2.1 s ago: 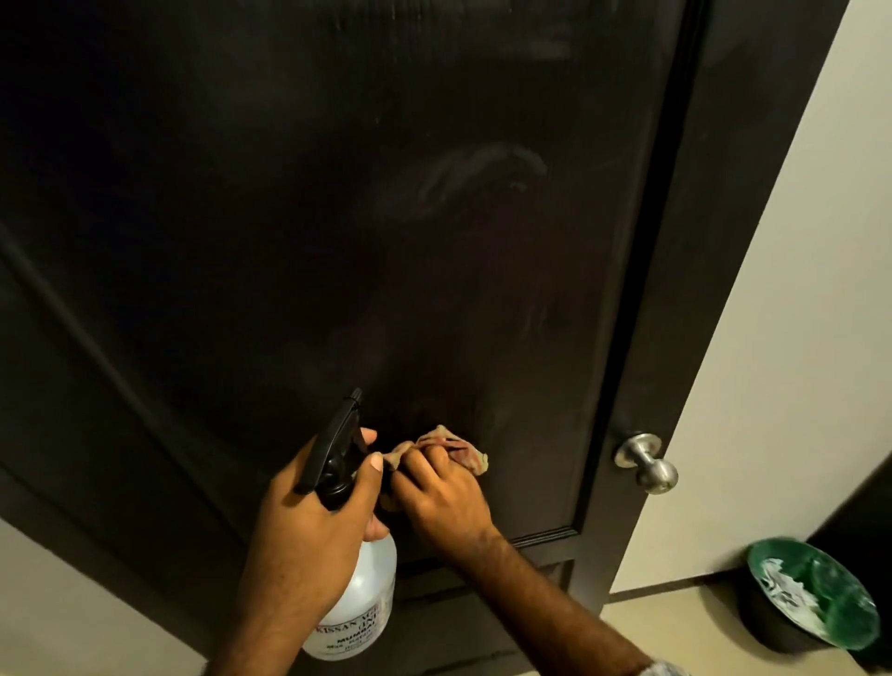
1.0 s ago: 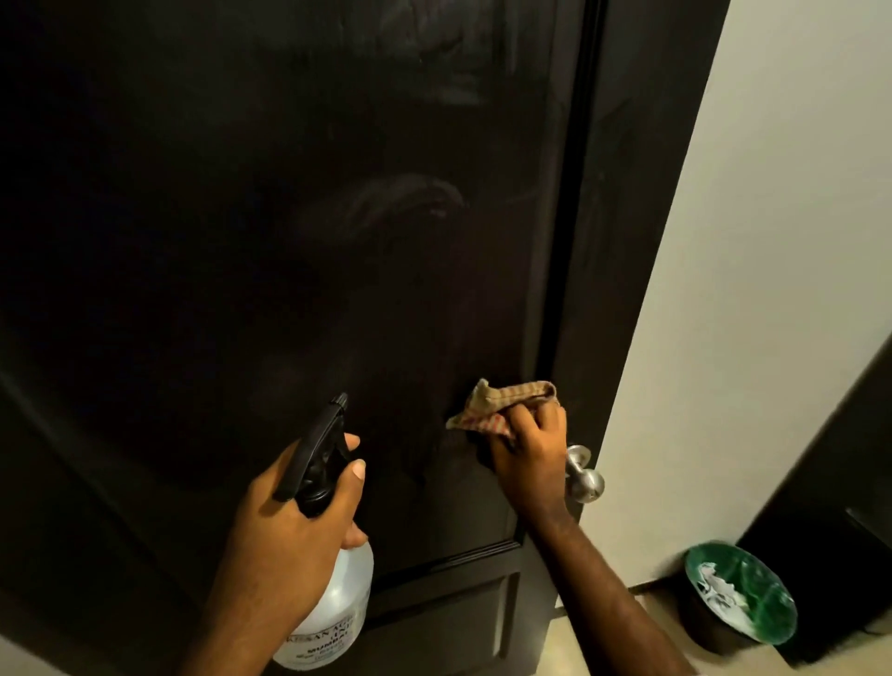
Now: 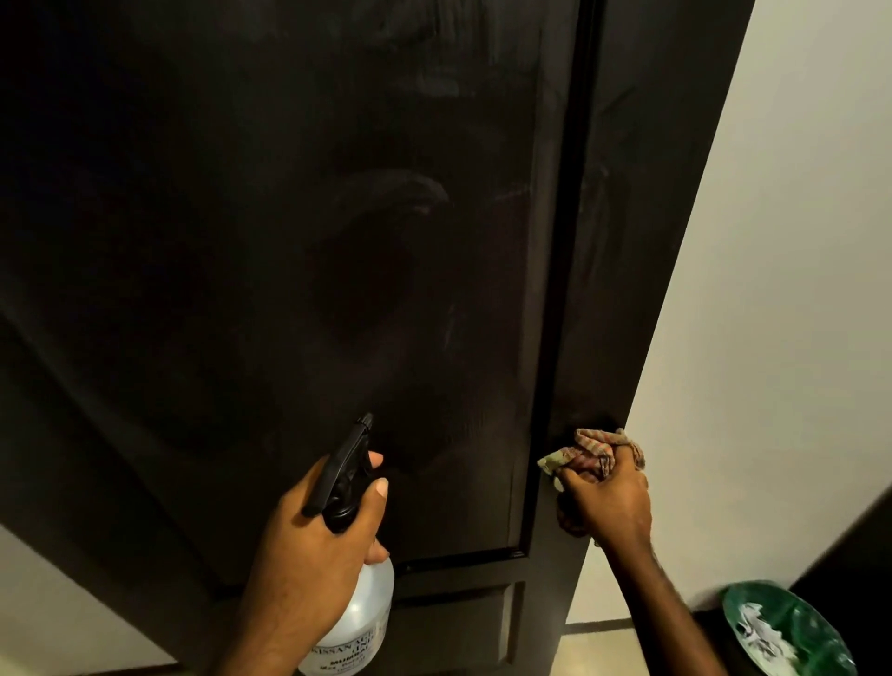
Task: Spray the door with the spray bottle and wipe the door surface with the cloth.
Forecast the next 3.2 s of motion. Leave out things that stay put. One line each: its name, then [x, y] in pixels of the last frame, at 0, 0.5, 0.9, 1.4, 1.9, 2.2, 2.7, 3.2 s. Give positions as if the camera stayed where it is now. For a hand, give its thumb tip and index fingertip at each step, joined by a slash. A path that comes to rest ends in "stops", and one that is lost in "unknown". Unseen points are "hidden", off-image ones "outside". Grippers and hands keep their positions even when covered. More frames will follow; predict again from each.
white spray bottle with black trigger: [355, 578] [374, 648] [397, 630] [521, 553] [508, 557] [504, 555] [543, 561] [531, 582]
red and beige checked cloth: [591, 457] [599, 470] [599, 511] [642, 472] [609, 468] [612, 480] [617, 514] [620, 516]
dark wooden door with silver knob: [341, 293] [356, 326] [348, 323] [356, 315] [351, 310] [347, 314] [359, 320] [358, 322]
left hand: [380, 482]/[379, 455] [384, 555]/[382, 524] [422, 526]/[425, 511] [558, 474]/[555, 478] [546, 481]/[548, 479] [538, 481]/[539, 478] [578, 486]/[579, 482] [574, 503]/[574, 512]
right hand: [557, 468]/[594, 445] [584, 487]/[609, 450] [601, 496]/[592, 490] [628, 478]/[633, 458] [556, 488]/[565, 458] [608, 473]/[614, 484] [615, 505]/[590, 511] [618, 506]/[611, 499]

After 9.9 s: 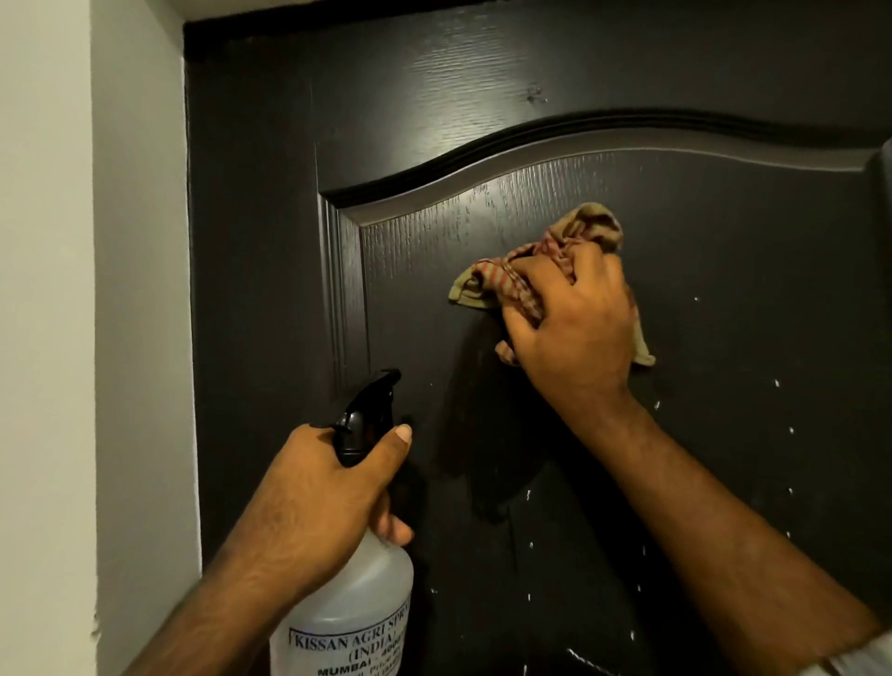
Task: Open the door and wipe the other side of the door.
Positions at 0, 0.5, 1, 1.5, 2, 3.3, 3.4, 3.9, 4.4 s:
white spray bottle with black trigger: [351, 565] [331, 574] [403, 570] [610, 529] [533, 594] outside outside outside outside
red and beige checked cloth: [546, 275] [474, 472] [603, 343] [699, 617] [776, 284] [771, 625] [749, 541] [511, 576] [537, 461]
dark wooden door with silver knob: [585, 509] [610, 528] outside stops
left hand: [403, 415]/[395, 505] [396, 414]/[386, 484] [458, 423]/[450, 501] [694, 418]/[674, 453] [618, 467]/[605, 507] [507, 609]/[500, 662] [507, 640]/outside outside outside
right hand: [511, 293]/[528, 265] [460, 543]/[442, 505] [570, 376]/[580, 348] [661, 648]/[660, 615] [738, 296]/[768, 276] [736, 635]/[757, 609] [716, 550]/[740, 531] [470, 595]/[472, 568] [507, 478]/[515, 447]

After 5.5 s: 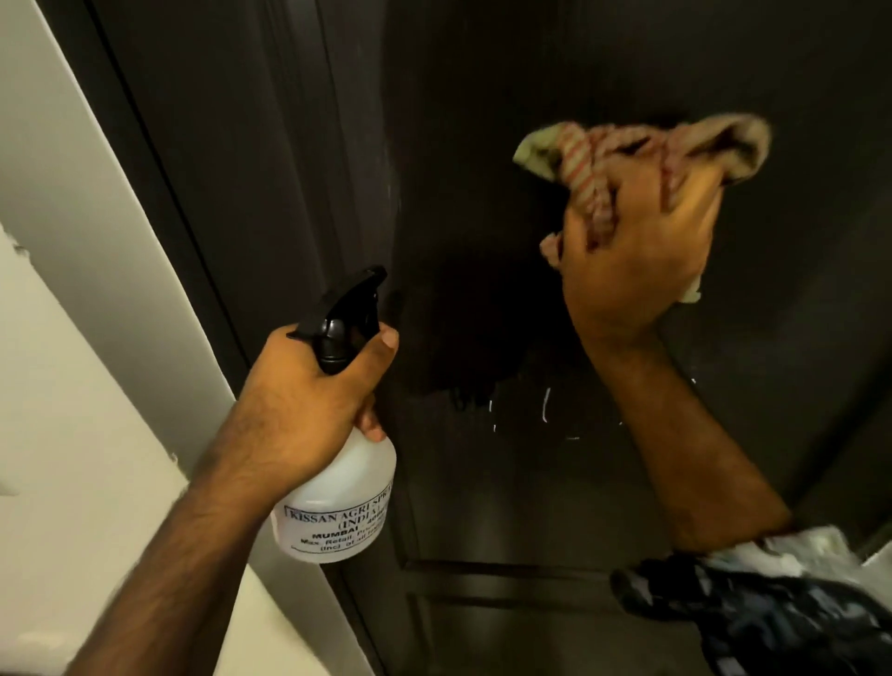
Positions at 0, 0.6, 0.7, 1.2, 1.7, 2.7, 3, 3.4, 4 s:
white spray bottle with black trigger: [339, 460] [490, 512] [525, 517] [531, 518] [435, 511] [382, 510] [363, 516] [331, 520] [342, 496]
red and beige checked cloth: [634, 167] [599, 426] [667, 429] [837, 277] [637, 463] [578, 300] [508, 411] [540, 361] [451, 432]
left hand: [386, 328]/[388, 369] [567, 402]/[556, 422] [612, 413]/[596, 436] [619, 417]/[601, 435] [500, 400]/[496, 408] [432, 407]/[431, 417] [409, 409]/[408, 423] [374, 393]/[377, 417] [356, 378]/[359, 397]
right hand: [583, 190]/[624, 160] [565, 442]/[578, 416] [634, 424]/[643, 411] [807, 278]/[841, 266] [594, 472]/[609, 461] [538, 304]/[549, 284] [468, 423]/[469, 409] [499, 371]/[499, 356] [415, 453]/[408, 444]

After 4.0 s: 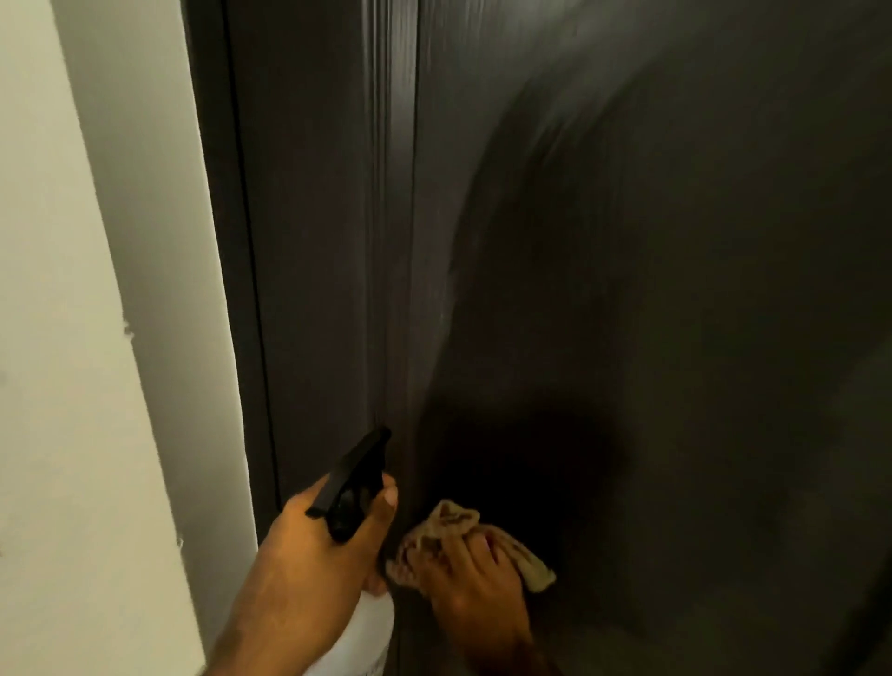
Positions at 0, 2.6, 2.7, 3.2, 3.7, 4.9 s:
white spray bottle with black trigger: [357, 606] hidden hidden [562, 601] [726, 571] [646, 630]
red and beige checked cloth: [460, 544] hidden hidden [815, 520] [827, 541] [827, 617]

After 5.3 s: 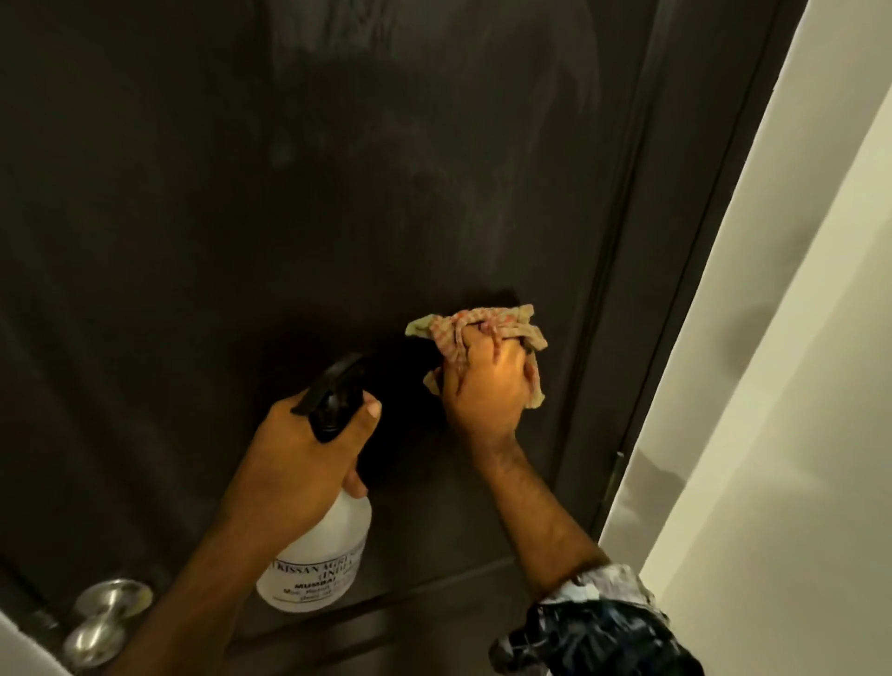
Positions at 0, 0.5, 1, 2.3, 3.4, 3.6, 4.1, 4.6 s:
white spray bottle with black trigger: [321, 518] [271, 578] outside outside outside outside outside outside
red and beige checked cloth: [478, 339] [483, 481] [371, 493] outside [173, 608] [178, 607] [130, 600] [101, 651]
left hand: [376, 402]/[374, 409] [298, 466]/[303, 464] [129, 566]/[141, 575] outside/[6, 612] outside outside outside outside
right hand: [452, 360]/[466, 339] [459, 495]/[454, 482] [351, 489]/[379, 477] outside [166, 604]/[170, 577] [173, 606]/[200, 579] [101, 649]/[130, 615] [130, 609]/[78, 616]

